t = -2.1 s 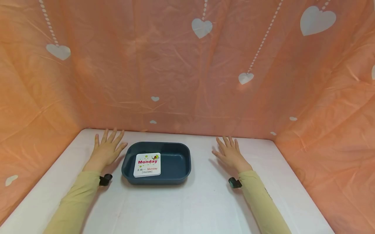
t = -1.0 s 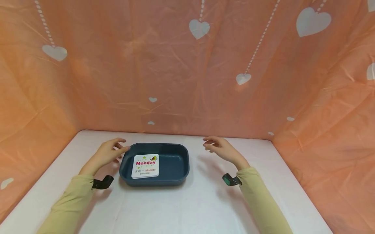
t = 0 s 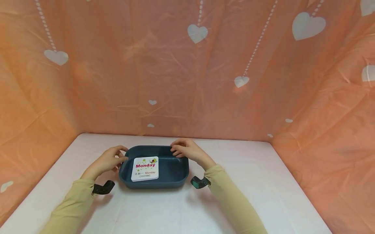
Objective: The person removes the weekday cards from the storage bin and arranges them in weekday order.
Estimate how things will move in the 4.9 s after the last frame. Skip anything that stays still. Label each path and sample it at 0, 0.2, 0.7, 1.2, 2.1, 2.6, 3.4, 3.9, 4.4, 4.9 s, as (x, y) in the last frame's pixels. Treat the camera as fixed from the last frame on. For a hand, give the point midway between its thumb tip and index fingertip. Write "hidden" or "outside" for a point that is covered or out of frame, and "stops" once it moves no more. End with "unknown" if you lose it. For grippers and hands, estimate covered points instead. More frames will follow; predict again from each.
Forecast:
right hand: (169, 146) (164, 149) (156, 152) (155, 155) (154, 162) (154, 164) (153, 167) (154, 166) (155, 166) (160, 165)

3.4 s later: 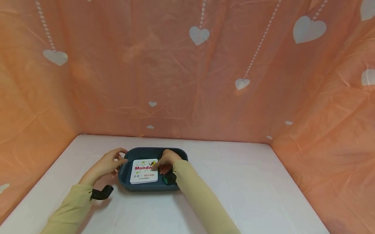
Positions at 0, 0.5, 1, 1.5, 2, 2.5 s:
white Monday card: (144, 170) (144, 170) (146, 170) (151, 172) (153, 170) (159, 164)
right hand: (153, 169) (154, 168) (155, 169) (159, 168) (161, 165) (166, 159)

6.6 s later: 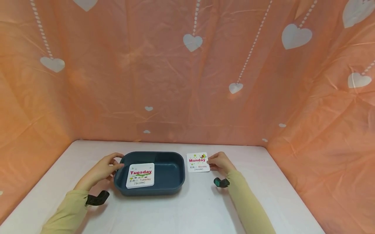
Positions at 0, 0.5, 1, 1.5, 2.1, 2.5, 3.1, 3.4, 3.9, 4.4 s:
right hand: (205, 162) (205, 159) (204, 159) (204, 160) (205, 160) (206, 153) (189, 142) (175, 145) (160, 153) (153, 159)

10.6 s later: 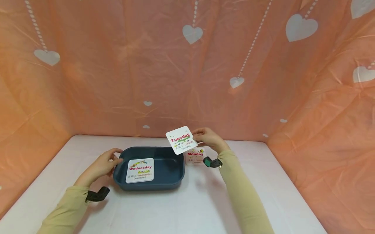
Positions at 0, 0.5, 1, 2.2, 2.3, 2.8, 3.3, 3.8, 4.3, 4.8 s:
white Tuesday card: (182, 140) (200, 140) (214, 146) (220, 154) (221, 154) (220, 155) stops
right hand: (189, 137) (207, 138) (222, 145) (227, 155) (227, 155) (226, 156) stops

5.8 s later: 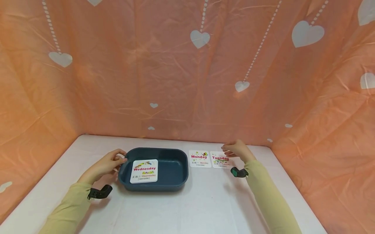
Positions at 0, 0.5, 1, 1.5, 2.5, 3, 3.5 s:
right hand: (220, 148) (198, 141) (176, 150) (163, 154) (155, 164) (153, 167) (153, 170)

